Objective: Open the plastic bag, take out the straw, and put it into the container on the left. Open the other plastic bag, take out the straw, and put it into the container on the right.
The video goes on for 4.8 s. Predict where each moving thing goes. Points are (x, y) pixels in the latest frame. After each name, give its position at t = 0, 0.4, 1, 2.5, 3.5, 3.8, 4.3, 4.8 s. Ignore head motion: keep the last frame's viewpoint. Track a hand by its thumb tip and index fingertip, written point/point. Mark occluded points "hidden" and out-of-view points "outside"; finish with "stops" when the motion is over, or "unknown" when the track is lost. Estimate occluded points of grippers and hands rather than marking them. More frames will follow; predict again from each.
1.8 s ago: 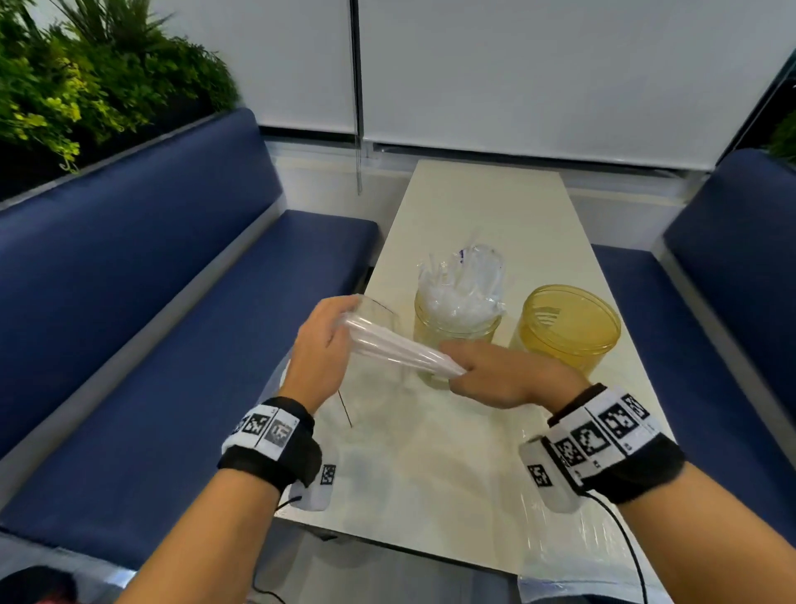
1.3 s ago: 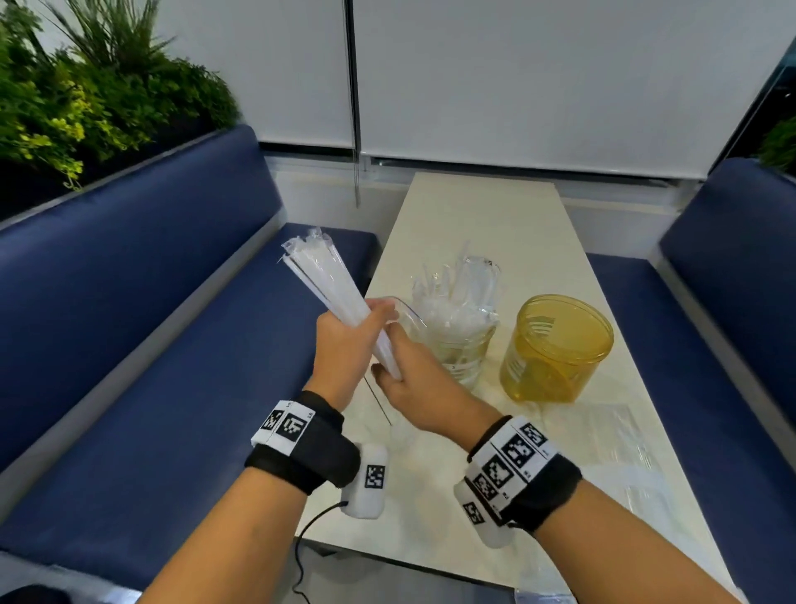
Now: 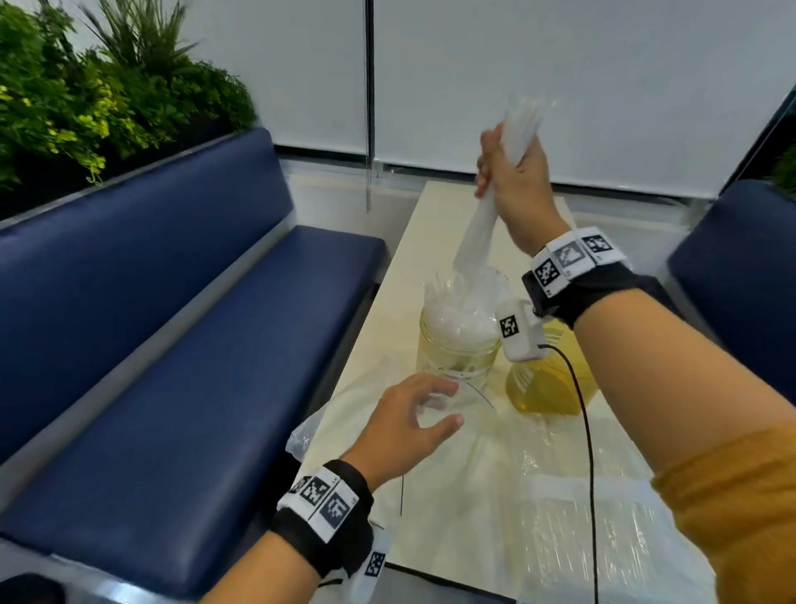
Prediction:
clear zip plastic bag: (398, 448) (393, 443) (405, 447) (406, 453) (412, 453) (413, 457) (432, 463) (434, 461)
clear zip plastic bag: (597, 517) (597, 517) (597, 517) (597, 517) (597, 517) (597, 517) (582, 526) (608, 524)
bundle of wrapped straws: (498, 193) (476, 277) (461, 313) hidden hidden hidden hidden hidden
left hand: (462, 415)/(457, 391) (462, 432)/(460, 408) (472, 434)/(477, 412) (471, 436)/(484, 424) (467, 434)/(485, 426) (456, 437)/(484, 428) (494, 432)/(507, 411) (501, 435)/(505, 416)
right hand: (484, 131)/(488, 144) (455, 248)/(456, 259) (453, 271)/(453, 269) (440, 327)/(439, 273) (460, 276)/(471, 285) (479, 292)/(483, 269) (550, 474)/(603, 488) outside/(549, 566)

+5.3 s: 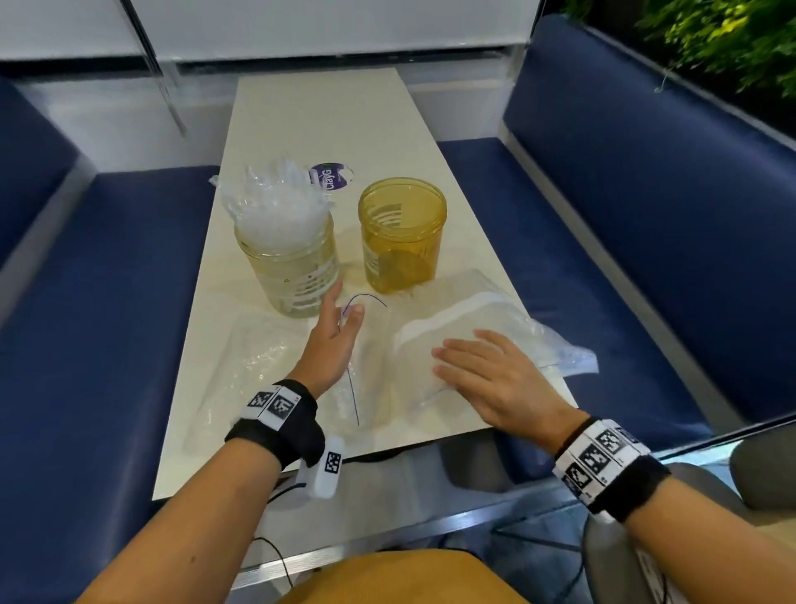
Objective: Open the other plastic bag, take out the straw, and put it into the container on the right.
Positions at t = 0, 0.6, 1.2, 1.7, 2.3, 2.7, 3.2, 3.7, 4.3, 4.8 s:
clear zip plastic bag: (276, 367) (259, 441) stops
clear zip plastic bag: (473, 336) (452, 221) (329, 322) (304, 321) (306, 328) (305, 316) (275, 286) (310, 328) (311, 332) (304, 334)
left hand: (364, 299)/(341, 275) (373, 288)/(390, 280) (271, 257)/(278, 251) (297, 238)/(302, 246) (331, 254)/(328, 269) (327, 228)/(325, 249) (325, 206)/(317, 249) (333, 260)/(327, 287) (330, 246)/(318, 291) (300, 257)/(289, 284)
right hand: (456, 380)/(440, 367) (436, 118)/(435, 124) (287, 256)/(297, 255) (331, 244)/(332, 241) (346, 262)/(344, 265) (360, 236)/(354, 243) (355, 215)/(352, 210) (356, 265)/(353, 267) (324, 240)/(346, 269) (374, 248)/(383, 267)

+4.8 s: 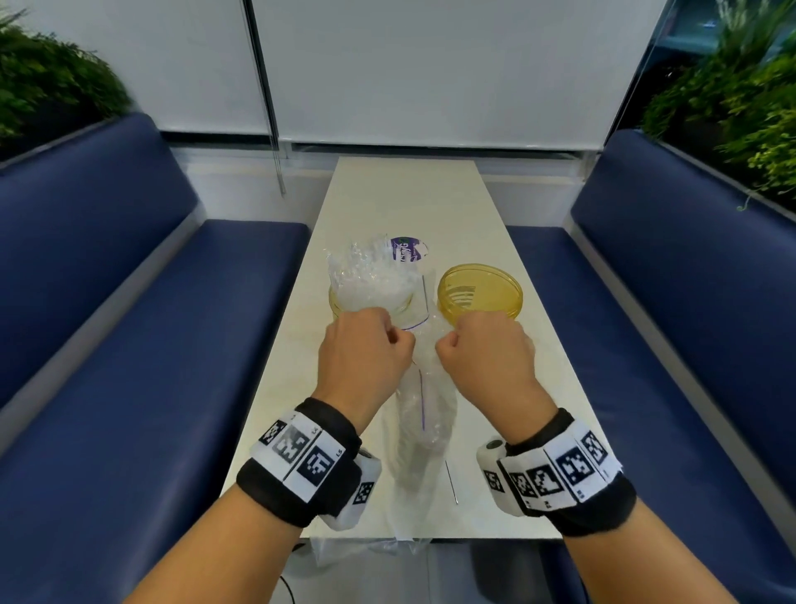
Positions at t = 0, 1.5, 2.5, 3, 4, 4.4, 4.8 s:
clear zip plastic bag: (420, 417) (410, 415) (412, 401) (404, 407) (424, 390) (414, 391) (395, 414)
bundle of wrapped straws: hidden hidden (345, 293) (377, 218) (493, 273) (477, 277) (454, 284)
left hand: (395, 332)/(384, 356) (386, 337)/(369, 306) (381, 312)/(390, 299) (413, 332)/(382, 323) (374, 324)/(375, 314) (338, 332)/(370, 307) (327, 333)/(355, 305)
right hand: (461, 333)/(469, 353) (387, 321)/(399, 320) (315, 319)/(341, 253) (352, 196)/(358, 216) (473, 260)/(490, 249) (411, 252)/(410, 252) (352, 401)/(334, 346)

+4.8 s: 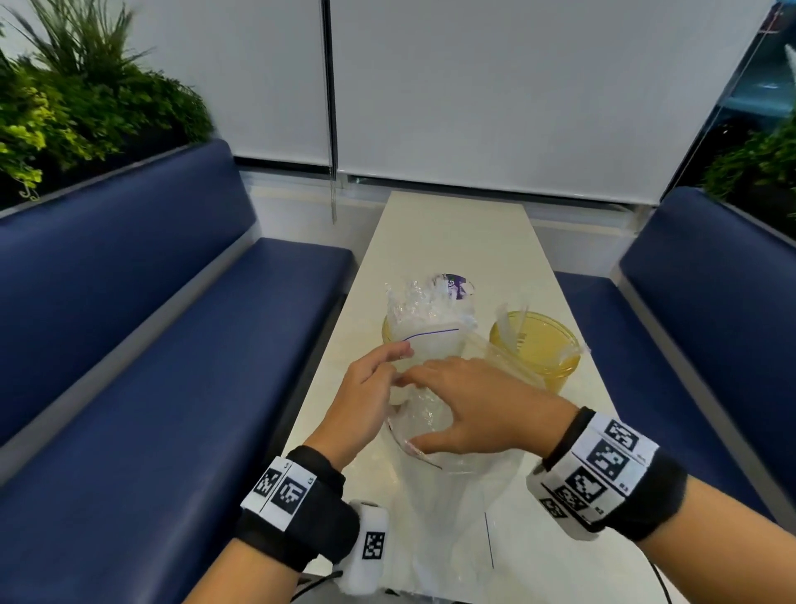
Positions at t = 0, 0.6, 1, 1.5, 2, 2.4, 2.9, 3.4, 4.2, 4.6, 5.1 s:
clear zip plastic bag: (448, 463) (449, 457) (454, 462) (453, 458) (447, 461) (438, 453) (448, 420) (448, 424) (462, 431) (446, 451) (446, 445)
bundle of wrapped straws: hidden hidden (419, 363) (405, 347) (409, 347) (440, 289) (614, 206) (552, 308) (538, 325) (530, 335) (530, 335)
left hand: (386, 369)/(416, 345) (395, 373)/(412, 343) (474, 400)/(431, 352) (436, 358)/(440, 347) (436, 367)/(440, 358) (452, 395)/(433, 374) (421, 388)/(411, 366) (423, 384)/(419, 370) (400, 380)/(435, 357) (398, 375)/(427, 349) (407, 377)/(424, 344)
right hand: (408, 443)/(392, 383) (410, 381)/(405, 364) (403, 327)/(415, 328) (367, 351)/(402, 279) (380, 335)/(390, 332) (418, 228)/(421, 242) (616, 129)/(611, 145) (534, 275)/(550, 268) (501, 282)/(495, 277) (423, 374)/(452, 351) (428, 377)/(439, 382)

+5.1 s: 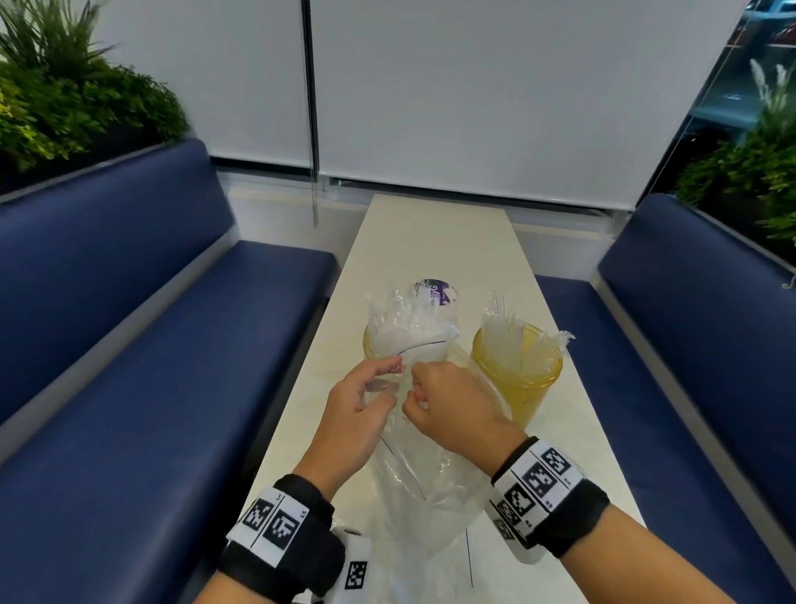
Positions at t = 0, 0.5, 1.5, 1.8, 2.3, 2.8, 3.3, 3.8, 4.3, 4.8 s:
clear zip plastic bag: (429, 463) (424, 474) (431, 471) (421, 447) (426, 448) (424, 447) (426, 445) (416, 473) stops
bundle of wrapped straws: hidden (399, 400) (427, 346) (550, 247) (539, 294) (514, 334) hidden hidden hidden hidden
left hand: (388, 392)/(406, 357) (450, 425)/(420, 379) (440, 417)/(414, 390) (421, 411)/(398, 386) (413, 403)/(398, 387) (409, 403)/(397, 389) (377, 385)/(408, 373) (367, 375)/(397, 362) (362, 373)/(385, 350) (374, 360)/(386, 346)
right hand: (410, 391)/(421, 396) (391, 373)/(405, 371) (406, 303)/(433, 329) (550, 187)/(559, 237) (537, 247)/(557, 275) (506, 325)/(530, 302) (501, 305)/(501, 284) (379, 477)/(420, 392) (354, 478)/(375, 386) (380, 406)/(378, 385)

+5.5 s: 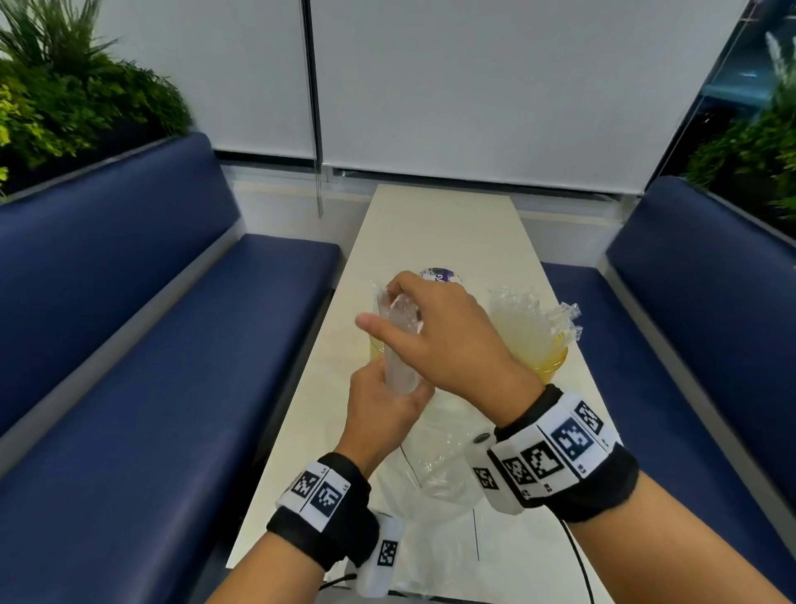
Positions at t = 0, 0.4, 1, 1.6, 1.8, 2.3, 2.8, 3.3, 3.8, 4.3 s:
clear zip plastic bag: (438, 455) (443, 461) (435, 462) (436, 435) (437, 434) (435, 438) (441, 436) (442, 454) (434, 447) (436, 460)
bundle of wrapped straws: (400, 349) (399, 370) (407, 328) (560, 258) (560, 269) (529, 317) hidden hidden hidden hidden
left hand: (438, 373)/(422, 380) (431, 383)/(423, 390) (440, 394)/(419, 396) (426, 387)/(413, 373) (426, 385)/(414, 373) (425, 389)/(416, 381) (426, 383)/(422, 375) (399, 378)/(429, 367) (387, 371)/(417, 358) (440, 431)/(429, 368)
right hand: (361, 315)/(382, 302) (365, 322)/(365, 319) (381, 298)/(395, 297) (578, 191)/(584, 190) (550, 232)/(566, 219) (512, 297)/(553, 257) (509, 289)/(508, 262) (438, 355)/(431, 367) (425, 477)/(430, 438) (456, 404)/(446, 386)

